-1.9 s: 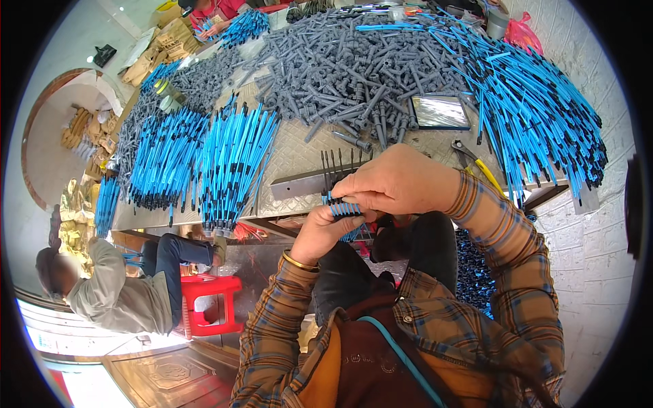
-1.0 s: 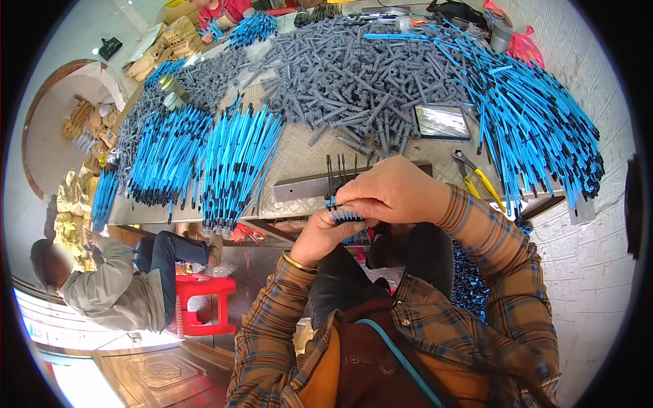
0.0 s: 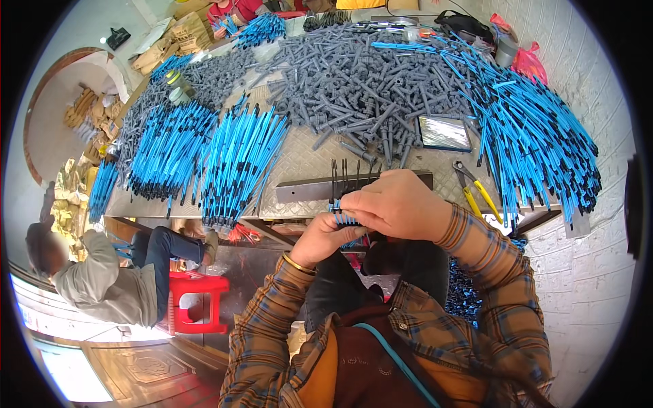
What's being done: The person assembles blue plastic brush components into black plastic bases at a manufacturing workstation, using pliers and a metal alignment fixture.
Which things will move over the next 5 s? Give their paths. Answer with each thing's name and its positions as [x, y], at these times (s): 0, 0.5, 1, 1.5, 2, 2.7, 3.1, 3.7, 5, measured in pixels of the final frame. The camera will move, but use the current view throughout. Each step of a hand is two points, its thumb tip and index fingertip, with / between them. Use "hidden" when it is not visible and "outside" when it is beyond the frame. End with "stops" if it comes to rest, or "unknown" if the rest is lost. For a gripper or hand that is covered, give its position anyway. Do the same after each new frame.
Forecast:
bundle of blue ribs with black tips: [348, 217] [338, 222] [341, 231] [343, 216] [343, 215] stops
right hand: [357, 216]/[351, 207] [341, 215]/[344, 207] [325, 210]/[332, 208] [373, 152]/[376, 146] [438, 131]/[440, 130] [416, 140]/[418, 136] [393, 201]/[382, 192] [386, 199]/[378, 190] [368, 202]/[363, 191]

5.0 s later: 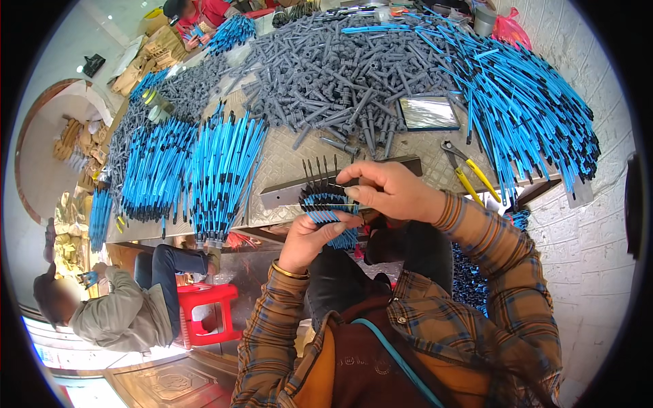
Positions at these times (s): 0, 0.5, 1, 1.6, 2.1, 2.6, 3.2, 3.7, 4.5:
bundle of blue ribs with black tips: [329, 208] [328, 210] [326, 209] [329, 212] [330, 212] [332, 214] [329, 218] [329, 223] [335, 222]
thin metal wire: [331, 205] [331, 209] [331, 212] [336, 216] [337, 217] [339, 218] [335, 221] [333, 224] [330, 209]
left hand: [343, 226]/[351, 220] [342, 230]/[351, 221] [342, 231]/[349, 221] [345, 233]/[353, 221] [345, 234]/[353, 224] [344, 236]/[354, 224] [344, 238]/[353, 229] [343, 240]/[352, 232] [349, 235]/[358, 226]
right hand: [354, 196]/[348, 185] [349, 199]/[335, 188] [345, 197]/[331, 184] [344, 199]/[328, 184] [339, 203]/[323, 190] [339, 204]/[321, 191] [336, 208]/[320, 200] [337, 210]/[321, 205] [340, 204]/[328, 193]

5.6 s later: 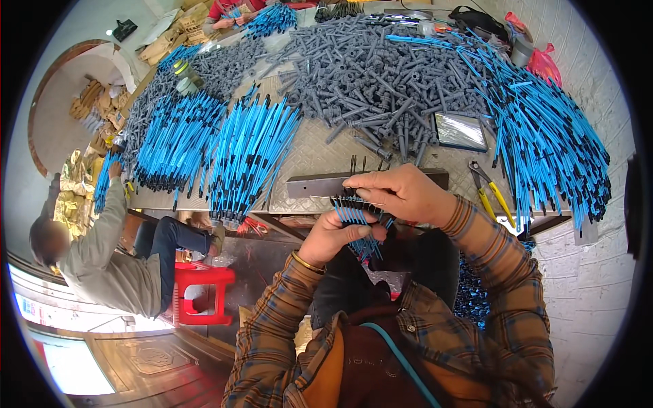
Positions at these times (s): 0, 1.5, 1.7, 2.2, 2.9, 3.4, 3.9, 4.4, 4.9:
bundle of blue ribs with black tips: [356, 212] [360, 223] [361, 223] [363, 225] [367, 214] [367, 216] [366, 213] [361, 216] [364, 210]
thin metal wire: [349, 201] [362, 215] [363, 215] [359, 219] [359, 200] [359, 201] [359, 190] [360, 199] [363, 203]
thin metal wire: hidden hidden hidden hidden hidden [374, 184] [363, 177] [364, 183] [401, 157]
left hand: [367, 230]/[375, 221] [371, 240]/[379, 231] [370, 240]/[379, 231] [375, 241]/[384, 236] [379, 231]/[387, 225] [379, 231]/[387, 223] [379, 227]/[389, 217] [373, 230]/[384, 220] [374, 232]/[385, 222]
right hand: [369, 196]/[356, 187] [365, 203]/[355, 190] [367, 203]/[356, 191] [361, 208]/[359, 196] [355, 177]/[365, 176] [389, 188]/[394, 188] [385, 176]/[387, 174] [382, 182]/[382, 180] [415, 167]/[418, 168]

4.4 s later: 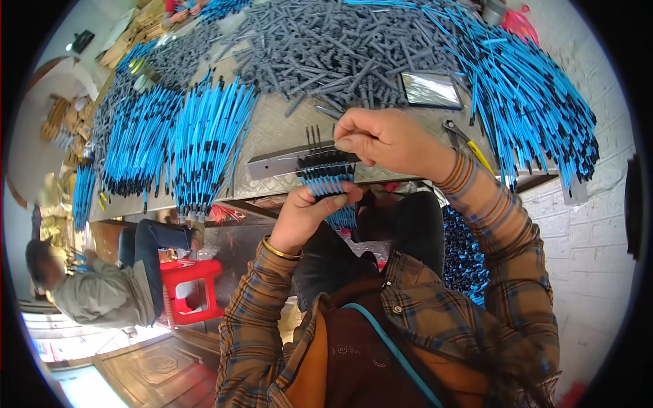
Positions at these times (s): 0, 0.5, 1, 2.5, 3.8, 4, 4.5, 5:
thin metal wire: [324, 167] [328, 171] hidden [326, 176] [307, 169] [307, 170] [306, 176] [303, 175]
thin metal wire: [324, 149] [366, 117] [363, 128] [351, 128] hidden hidden [313, 136] [324, 132]
right hand: [344, 145]/[345, 144] [383, 127]/[386, 127] [379, 133]/[378, 129] [365, 130]/[366, 127] [331, 133]/[328, 129] [326, 135]/[321, 130] [320, 136]/[318, 131] [342, 156]/[329, 141]

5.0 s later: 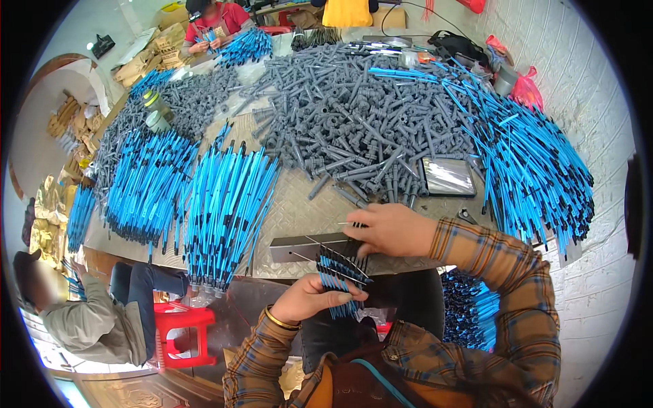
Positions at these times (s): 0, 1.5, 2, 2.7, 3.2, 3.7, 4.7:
bundle of blue ribs with black tips: [342, 275] [359, 360] [358, 326] [345, 317] [353, 319] [359, 323] [341, 321]
thin metal wire: [329, 268] [334, 368] [364, 299] [331, 285] [337, 286] [346, 292] [319, 285]
gray plastic tubular base: hidden hidden hidden hidden hidden [307, 167] [302, 300]
left hand: [346, 298]/[358, 292] [372, 379]/[379, 374] [365, 331]/[368, 325] [316, 304]/[315, 296] [317, 162]/[311, 165] [309, 170]/[302, 164] [291, 295]/[302, 283]
right hand: [364, 247]/[352, 232] [368, 373]/[360, 351] [344, 340]/[345, 327] [336, 323]/[333, 319] [343, 323]/[339, 320] [350, 328]/[345, 325] [330, 327]/[329, 325]

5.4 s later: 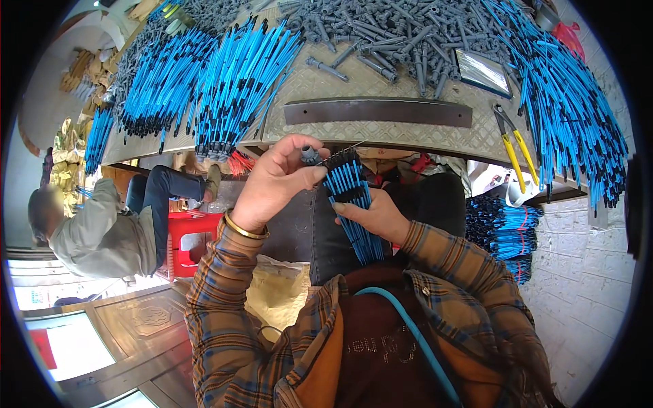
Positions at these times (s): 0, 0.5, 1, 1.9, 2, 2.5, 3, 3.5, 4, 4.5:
thin metal wire: [342, 151] [341, 152] [343, 154] [345, 157] [344, 161] [348, 160] [348, 162] [353, 160] [350, 157] [346, 155]
gray plastic tubular base: [311, 156] [314, 157] [317, 165] [317, 168] [318, 168] [324, 167] [324, 172] [329, 172] [320, 165] [330, 170]
left hand: [320, 168]/[323, 146] [316, 171]/[314, 146] [316, 181]/[317, 150] [322, 185]/[318, 154] [323, 186]/[318, 153] [326, 183]/[327, 153] [325, 188]/[328, 157] [326, 185]/[328, 168] [329, 187]/[327, 161] [330, 188]/[335, 160]
right hand: [338, 208]/[338, 206] [340, 202]/[339, 203] [347, 201]/[342, 215] [342, 203]/[336, 213] [341, 206]/[336, 214] [346, 197]/[339, 214] [346, 202]/[337, 216] [349, 201]/[338, 218] [339, 204]/[337, 217] [356, 199]/[343, 192]

